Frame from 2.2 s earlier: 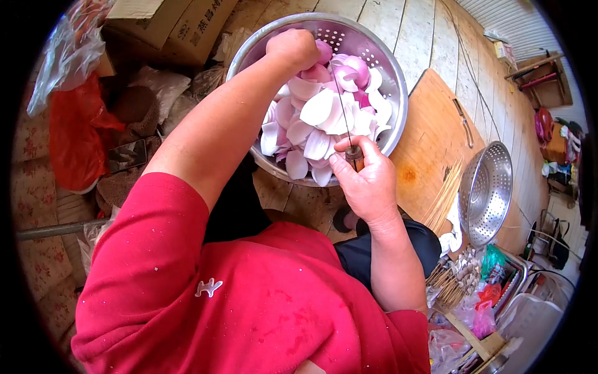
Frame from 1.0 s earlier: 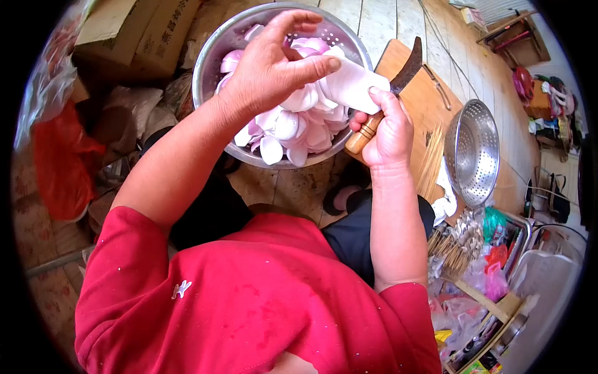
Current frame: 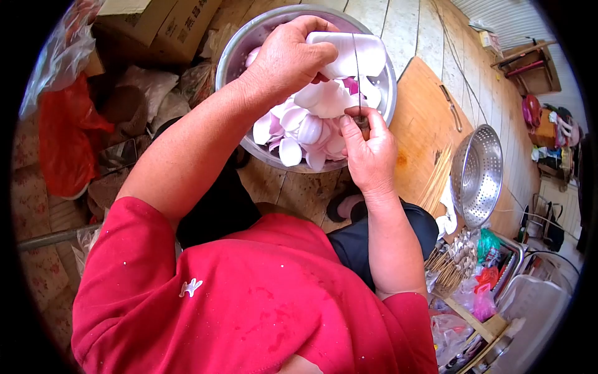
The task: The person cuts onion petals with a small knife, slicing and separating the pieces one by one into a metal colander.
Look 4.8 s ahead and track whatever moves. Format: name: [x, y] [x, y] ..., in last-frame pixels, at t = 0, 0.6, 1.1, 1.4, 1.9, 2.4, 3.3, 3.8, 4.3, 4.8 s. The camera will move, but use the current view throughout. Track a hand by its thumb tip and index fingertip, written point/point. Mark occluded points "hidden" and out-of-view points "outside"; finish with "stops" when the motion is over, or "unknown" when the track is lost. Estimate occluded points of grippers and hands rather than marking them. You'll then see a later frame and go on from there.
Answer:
small curved knife with wooden handle: [360, 101] [331, 110] [330, 106] [323, 106] [324, 107] [326, 117] [333, 103] [337, 102] [380, 92] [385, 97]
pale purple onion petal: [346, 54] [318, 74] [298, 65] [307, 60] [308, 60] [315, 88] [313, 54] [318, 64] [345, 90] [358, 97]
left hand: [327, 54]/[336, 38] [298, 71]/[305, 58] [291, 62]/[294, 47] [301, 57]/[297, 44] [305, 58]/[302, 45] [318, 89]/[316, 73] [314, 55]/[311, 48] [318, 62]/[316, 55] [345, 89]/[341, 85] [355, 108]/[351, 94]
right hand: [343, 118]/[349, 116] [317, 126]/[320, 126] [314, 114]/[312, 122] [307, 124]/[310, 124] [308, 124]/[312, 126] [310, 114]/[307, 126] [314, 119]/[318, 117] [319, 116]/[323, 117] [353, 103]/[355, 101] [359, 103]/[361, 105]

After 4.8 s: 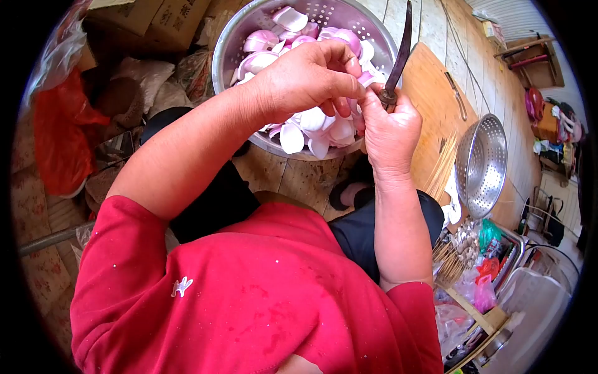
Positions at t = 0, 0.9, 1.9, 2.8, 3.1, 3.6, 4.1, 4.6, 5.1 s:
small curved knife with wooden handle: [393, 80] [403, 83] [409, 87] [394, 92] [411, 93] [400, 106] [400, 96] [398, 99] [411, 120]
pale purple onion petal: [365, 79] [366, 84] [351, 77] [352, 105] [356, 106] [354, 106] [356, 96] [353, 111] [321, 53]
left hand: [362, 91]/[358, 76] [350, 93]/[357, 81] [344, 61]/[353, 76] [365, 83]/[365, 104] [366, 83]/[366, 106] [363, 80]/[364, 103] [364, 72]/[365, 100] [367, 86]/[366, 105] [325, 36]/[329, 48]
right hand: [366, 86]/[368, 88] [369, 87]/[372, 90] [372, 92]/[376, 92] [365, 105]/[374, 99] [377, 97]/[385, 91] [378, 109]/[389, 103] [369, 108]/[382, 93] [371, 102]/[379, 102] [373, 131]/[379, 127]

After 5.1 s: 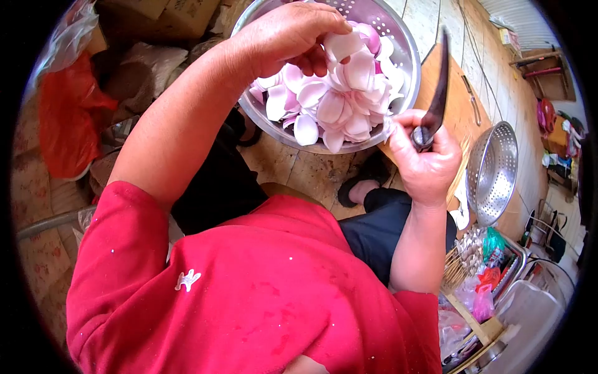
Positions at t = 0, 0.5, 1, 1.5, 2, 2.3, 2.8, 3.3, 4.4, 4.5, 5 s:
small curved knife with wooden handle: [432, 120] [324, 188] [318, 188] [325, 160] [335, 151] [335, 152] [353, 135] [458, 106] [463, 111] [463, 113] [476, 111]
pale purple onion petal: [343, 44] [327, 46] [318, 44] hidden hidden hidden hidden hidden hidden hidden hidden
pale purple onion petal: hidden hidden hidden hidden [321, 6] [324, 5] [331, 7] [420, 79] [424, 80] stops
left hand: [349, 26]/[352, 39] [333, 27]/[336, 31] [293, 48]/[296, 37] [301, 11]/[300, 1] [307, 12]/[301, 5] [311, 18]/[310, 7] [318, 19]/[318, 15] [386, 83]/[395, 75] [417, 85]/[409, 61] [418, 97]/[411, 67] [420, 108]/[417, 82]
right hand: [392, 127]/[399, 124] [337, 200]/[337, 189] [333, 199]/[330, 187] [335, 175]/[337, 162] [340, 169]/[345, 151] [342, 168]/[345, 153] [354, 154]/[360, 138] [434, 102]/[435, 92] [443, 104]/[440, 94] [439, 104]/[438, 95] [453, 100]/[449, 98]

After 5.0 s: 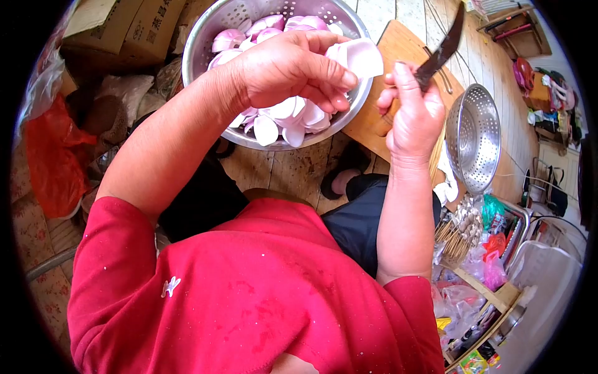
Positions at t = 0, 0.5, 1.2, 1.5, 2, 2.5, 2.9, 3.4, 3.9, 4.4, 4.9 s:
small curved knife with wooden handle: [426, 71] [407, 75] [411, 73] [409, 71] [401, 74] [404, 74] [401, 69] [399, 69] [393, 73] [387, 75] [380, 74]
pale purple onion petal: [358, 58] [355, 57] [356, 77] [356, 78] [356, 84] [351, 64] [353, 65] [355, 80] [353, 78] [350, 75] [348, 73]
left hand: [354, 81]/[357, 58] [357, 89]/[356, 52] [357, 111]/[359, 52] [361, 112]/[358, 53] [359, 121]/[357, 59] [358, 107]/[345, 47] [359, 106]/[351, 50] [355, 113]/[358, 55] [353, 109]/[351, 53] [342, 111]/[346, 57] [336, 104]/[343, 56]
right hand: [397, 66]/[395, 66] [374, 79]/[378, 77] [378, 70]/[380, 76] [376, 70]/[377, 76] [371, 78]/[374, 83] [369, 82]/[375, 88] [369, 75]/[373, 79] [366, 74]/[368, 77] [359, 80]/[362, 83] [352, 85]/[356, 88] [350, 82]/[355, 83]

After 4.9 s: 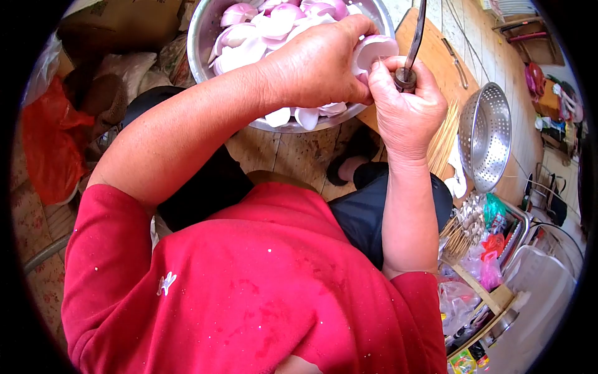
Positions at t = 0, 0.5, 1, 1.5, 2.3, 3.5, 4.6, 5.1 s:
small curved knife with wooden handle: [410, 60] [413, 62] [426, 61] [402, 60] [432, 68] [309, 191] [343, 87] [357, 80]
pale purple onion petal: [375, 55] [372, 54] [368, 45] [371, 63] [372, 59] outside [328, 19] [324, 20]
left hand: [360, 86]/[370, 36] [361, 91]/[370, 36] [370, 90]/[375, 36] [362, 93]/[378, 40] [356, 87]/[378, 36] [318, 4]/outside [314, 29]/[312, 9] [307, 26]/[302, 4]
right hand: [377, 65]/[382, 66] [372, 63]/[383, 67] [381, 66]/[394, 64] [370, 66]/[384, 65] [391, 71]/[405, 68] [314, 197]/[299, 168] [317, 106]/[324, 92] [336, 97]/[345, 85]

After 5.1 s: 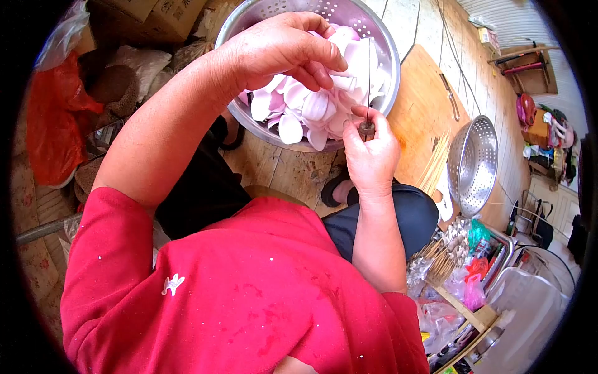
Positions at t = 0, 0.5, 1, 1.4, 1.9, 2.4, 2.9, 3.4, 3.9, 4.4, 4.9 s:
small curved knife with wooden handle: [368, 110] [380, 109] [401, 94] [376, 105] [369, 106] [356, 100] [361, 105] [357, 105] [366, 97] [394, 87] [401, 118]
pale purple onion petal: [355, 58] [367, 70] [378, 59] [376, 54] [370, 56] [354, 79] [336, 48] [341, 53] [346, 103] [348, 69] [329, 12]
left hand: [345, 63]/[335, 38] [355, 77]/[354, 59] [367, 67]/[361, 52] [368, 59]/[360, 45] [366, 62]/[360, 47] [350, 82]/[351, 71] [333, 45]/[338, 34] [347, 44]/[343, 41] [353, 98]/[352, 92] [352, 68]/[361, 56] [334, 10]/[331, 1]
right hand: [350, 123]/[357, 113] [362, 119]/[367, 112] [377, 104]/[380, 98] [353, 117]/[357, 111] [346, 117]/[350, 109] [332, 108]/[333, 106] [336, 117]/[342, 111] [346, 119]/[351, 110] [350, 99]/[357, 96] [369, 96]/[380, 84] [390, 126]/[406, 120]

